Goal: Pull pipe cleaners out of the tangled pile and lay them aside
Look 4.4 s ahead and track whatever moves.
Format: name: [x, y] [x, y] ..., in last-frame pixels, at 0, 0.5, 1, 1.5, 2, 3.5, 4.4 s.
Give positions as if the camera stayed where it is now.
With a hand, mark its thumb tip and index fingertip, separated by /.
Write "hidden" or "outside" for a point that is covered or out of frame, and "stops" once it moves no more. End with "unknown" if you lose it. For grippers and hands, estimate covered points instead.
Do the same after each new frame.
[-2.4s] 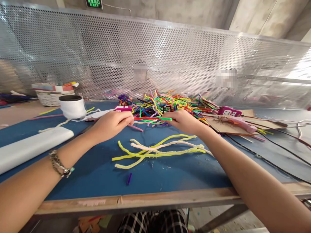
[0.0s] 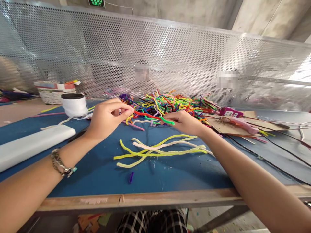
red pipe cleaner: [147, 115] [148, 114] [147, 116] [148, 116] [149, 116] [145, 120] [142, 110]
green pipe cleaner: [166, 121] [167, 118] [166, 121] [167, 119] [166, 119] [160, 127] [158, 114]
left hand: [132, 110]/[133, 113] [138, 110]/[129, 114] [137, 109]/[128, 115] [137, 112]/[133, 114] [138, 115]/[139, 113] [133, 109]/[135, 107] [126, 103]/[127, 100]
right hand: [169, 122]/[172, 126] [167, 120]/[164, 125] [165, 123]/[168, 128] [166, 120]/[166, 126] [163, 120]/[166, 127] [160, 126]/[159, 133] [162, 118]/[156, 122]

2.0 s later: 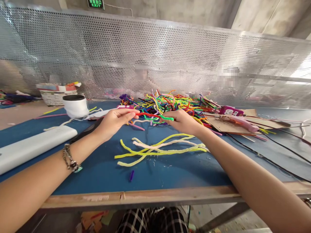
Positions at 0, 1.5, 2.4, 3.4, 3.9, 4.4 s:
red pipe cleaner: [148, 115] [144, 120] [141, 110] [140, 108] [139, 108] [137, 106]
green pipe cleaner: [166, 118] [159, 127] [157, 113] [150, 112] [145, 110] [140, 107]
left hand: [137, 114]/[139, 113] [133, 109]/[135, 107] [126, 103]/[127, 100] [116, 98]/[119, 97] [114, 98]/[116, 96] [109, 94]/[108, 94]
right hand: [163, 120]/[166, 126] [160, 125]/[158, 132] [161, 117]/[156, 121] [163, 117]/[160, 123] [164, 117]/[162, 124] [165, 116]/[164, 122]

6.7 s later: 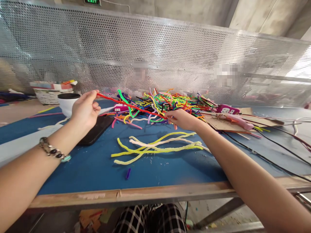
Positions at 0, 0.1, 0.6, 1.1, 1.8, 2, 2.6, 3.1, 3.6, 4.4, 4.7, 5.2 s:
red pipe cleaner: [132, 107] [132, 107] [133, 107] [134, 101] [143, 106] [147, 101] [126, 117] [140, 115] [143, 108] [150, 132] [148, 128] [148, 128]
green pipe cleaner: [125, 102] [125, 102] [126, 102] [121, 97] [128, 100] [129, 99] [113, 110] [125, 107] [141, 106] [141, 135] [134, 121] [136, 112]
left hand: [96, 92]/[96, 91] [95, 92]/[95, 91] [97, 93]/[97, 92] [94, 94]/[94, 94] [103, 95]/[103, 96] [103, 96]/[103, 97] [97, 95]/[97, 95] [103, 96]/[104, 96] [111, 103]/[112, 105] [141, 137]/[144, 132] [138, 120]/[145, 123] [135, 113]/[139, 113]
right hand: [170, 119]/[165, 122] [171, 121]/[165, 123] [172, 119]/[168, 123] [174, 111]/[171, 117] [189, 114]/[184, 121] [190, 102]/[193, 112] [204, 82]/[206, 100] [150, 134]/[161, 137] [171, 114]/[170, 121] [144, 139]/[143, 138] [147, 126]/[145, 122] [154, 117]/[146, 115]

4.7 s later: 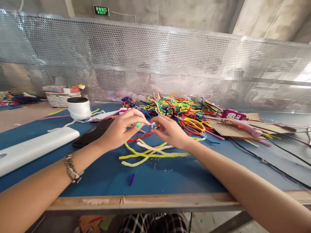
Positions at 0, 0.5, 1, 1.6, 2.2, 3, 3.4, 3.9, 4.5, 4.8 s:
green pipe cleaner: [139, 126] [141, 117] [144, 124] [148, 124] [148, 125] [148, 129] stops
left hand: [143, 125]/[149, 128] [140, 118]/[144, 118] [145, 125]/[150, 127] [144, 124]/[142, 135] [143, 127]/[144, 134] [144, 126]/[142, 133] [142, 124]/[139, 131] [143, 128]/[139, 134] [145, 131]/[143, 136] [145, 132]/[148, 134]
right hand: [151, 131]/[149, 126] [159, 122]/[151, 119] [161, 123]/[153, 123] [152, 126]/[154, 129] [160, 127]/[151, 127] [156, 130]/[151, 132] [159, 130]/[154, 132] [154, 131]/[155, 132] [153, 132]/[150, 131] [155, 133]/[150, 133]

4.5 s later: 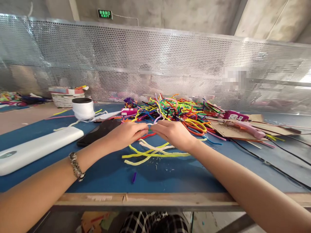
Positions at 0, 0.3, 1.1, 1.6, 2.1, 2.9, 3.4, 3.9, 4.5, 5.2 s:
green pipe cleaner: [150, 128] [150, 128] [151, 129] [152, 128] [154, 124] [155, 118] [153, 114] [147, 127] stops
left hand: [147, 131]/[145, 136] [147, 132]/[150, 134] [145, 131]/[148, 132] [140, 126]/[144, 128] [137, 122]/[138, 125] [133, 120]/[133, 123] [127, 114]/[128, 115] [146, 128]/[147, 131] [145, 127]/[149, 126] [143, 127]/[146, 128]
right hand: [155, 132]/[151, 131] [157, 133]/[151, 133] [158, 131]/[156, 136] [164, 130]/[162, 136] [171, 127]/[171, 133] [179, 119]/[178, 125] [185, 120]/[184, 125] [154, 129]/[149, 127] [158, 128]/[150, 127] [161, 129]/[150, 130]

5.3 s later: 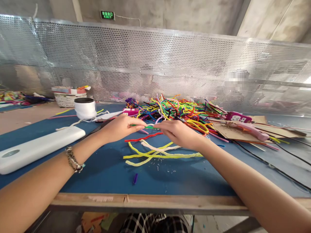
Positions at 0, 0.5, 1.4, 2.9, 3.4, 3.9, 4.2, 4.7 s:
green pipe cleaner: [151, 126] [151, 124] [152, 123] [152, 119] [152, 121] [154, 121] [155, 119] [158, 116]
left hand: [144, 127]/[147, 128] [141, 125]/[144, 125] [138, 123]/[141, 125] [134, 121]/[138, 121] [133, 122]/[137, 126] [134, 123]/[138, 126] [134, 121]/[132, 127] [132, 116]/[130, 123]
right hand: [163, 130]/[151, 129] [165, 127]/[156, 127] [168, 123]/[160, 124] [173, 118]/[167, 117] [174, 120]/[167, 121] [175, 120]/[168, 120] [182, 117]/[176, 118] [186, 116]/[181, 118]

